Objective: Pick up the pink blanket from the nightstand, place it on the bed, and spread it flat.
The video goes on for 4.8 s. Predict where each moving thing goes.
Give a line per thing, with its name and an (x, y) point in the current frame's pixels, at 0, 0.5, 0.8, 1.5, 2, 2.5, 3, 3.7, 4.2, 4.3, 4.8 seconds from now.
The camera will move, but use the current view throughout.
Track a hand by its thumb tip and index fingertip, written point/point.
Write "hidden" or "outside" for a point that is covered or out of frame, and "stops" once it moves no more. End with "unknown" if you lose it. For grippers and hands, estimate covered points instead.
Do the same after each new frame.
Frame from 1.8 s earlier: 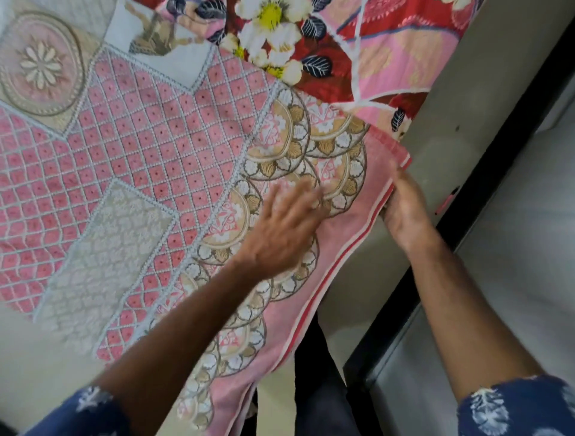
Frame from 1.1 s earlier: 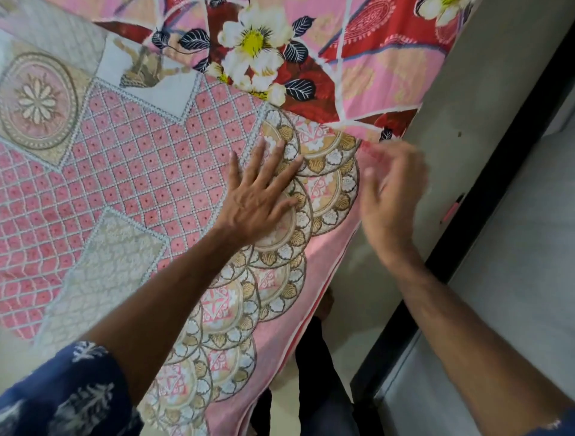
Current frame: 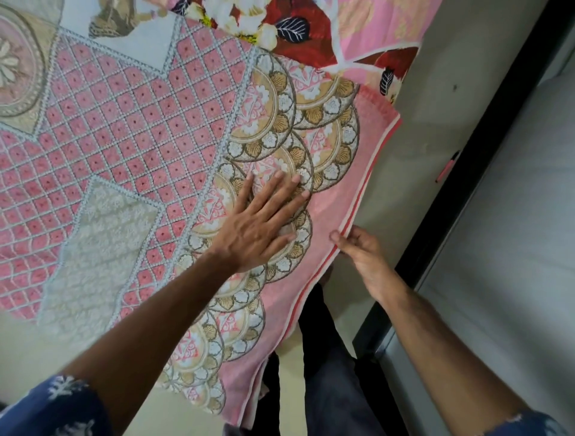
pink patterned blanket: (103, 198) (98, 205) (90, 210) (65, 251) (76, 268) (64, 276) (55, 251) (6, 237) outside outside outside
left hand: (296, 232)/(301, 190) (294, 225)/(303, 188) (273, 263)/(279, 223) (233, 362)/(229, 316) (238, 364)/(232, 317) (250, 387)/(252, 341) (147, 340)/(147, 303) outside outside outside outside
right hand: (329, 236)/(332, 237) (314, 251)/(308, 248) (280, 319)/(281, 308) (247, 383)/(252, 368) (244, 407)/(249, 397) (305, 350)/(305, 341) (187, 315)/(193, 275) (0, 292)/(0, 252) (42, 223)/(87, 209) (13, 224)/(53, 208) outside

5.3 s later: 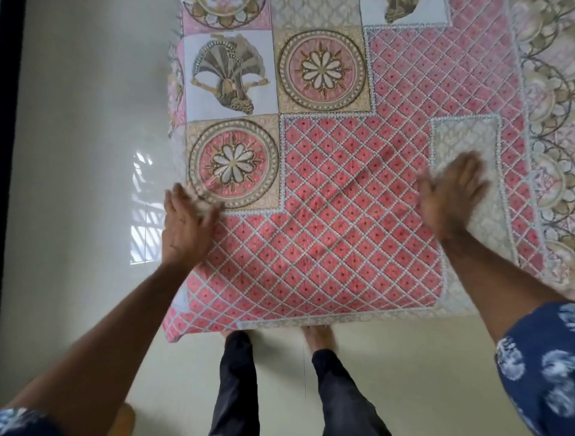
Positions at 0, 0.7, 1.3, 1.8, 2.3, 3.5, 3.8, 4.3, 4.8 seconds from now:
pink patterned blanket: (391, 157) (292, 133) (370, 153) (417, 150) (353, 128) (320, 49) (323, 32) (294, 4) (281, 17)
left hand: (222, 200)/(181, 182) (141, 159)/(130, 176) (211, 211)/(207, 181) (252, 211)/(254, 172) (189, 90)/(168, 89) outside (184, 2)/(184, 6) outside (161, 28)/(193, 4)
right hand: (422, 166)/(465, 156) (225, 196)/(244, 158) (420, 202)/(465, 190) (306, 228)/(336, 191) (362, 123)/(390, 110) (333, 39)/(365, 25) (320, 24)/(355, 14) (141, 48)/(151, 16) (232, 28)/(274, 18)

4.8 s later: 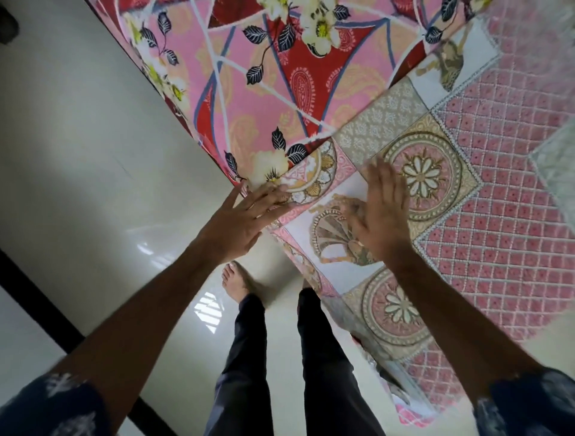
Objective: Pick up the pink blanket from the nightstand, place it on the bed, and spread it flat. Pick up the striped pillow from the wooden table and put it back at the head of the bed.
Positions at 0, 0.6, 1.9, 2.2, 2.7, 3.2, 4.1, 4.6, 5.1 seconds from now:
pink patterned blanket: (481, 229) (490, 214) stops
left hand: (256, 231)/(286, 200) (220, 248)/(213, 208) unknown
right hand: (344, 202)/(371, 166) (259, 248)/(259, 197) unknown

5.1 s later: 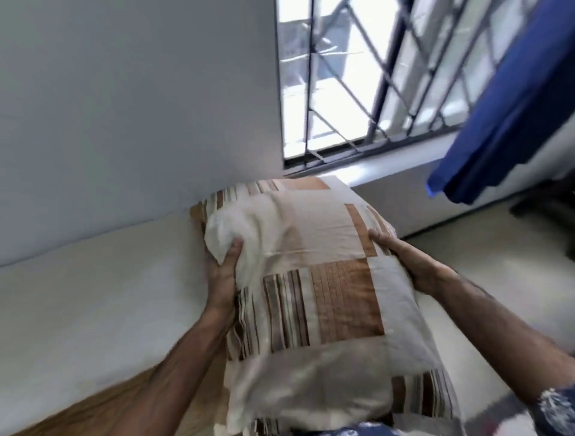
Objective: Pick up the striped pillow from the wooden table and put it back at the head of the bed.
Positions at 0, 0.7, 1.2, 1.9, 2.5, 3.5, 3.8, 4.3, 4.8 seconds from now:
brown and cream striped pillow: (314, 301) (545, 297) outside outside outside outside outside outside outside
left hand: (238, 239)/(229, 228) (529, 231)/(507, 225) outside outside outside outside outside outside outside
right hand: (368, 236)/(353, 250) outside outside outside outside outside outside outside outside

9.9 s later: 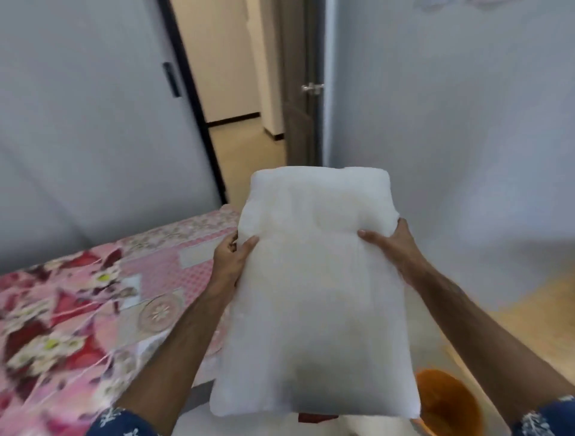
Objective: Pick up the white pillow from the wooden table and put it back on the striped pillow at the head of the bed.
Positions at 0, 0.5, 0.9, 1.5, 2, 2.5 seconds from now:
white pillow: (319, 288) (104, 313) outside outside outside outside
left hand: (253, 240)/(248, 234) outside outside outside outside outside
right hand: (354, 232)/(380, 218) (111, 252)/(143, 233) outside outside outside outside

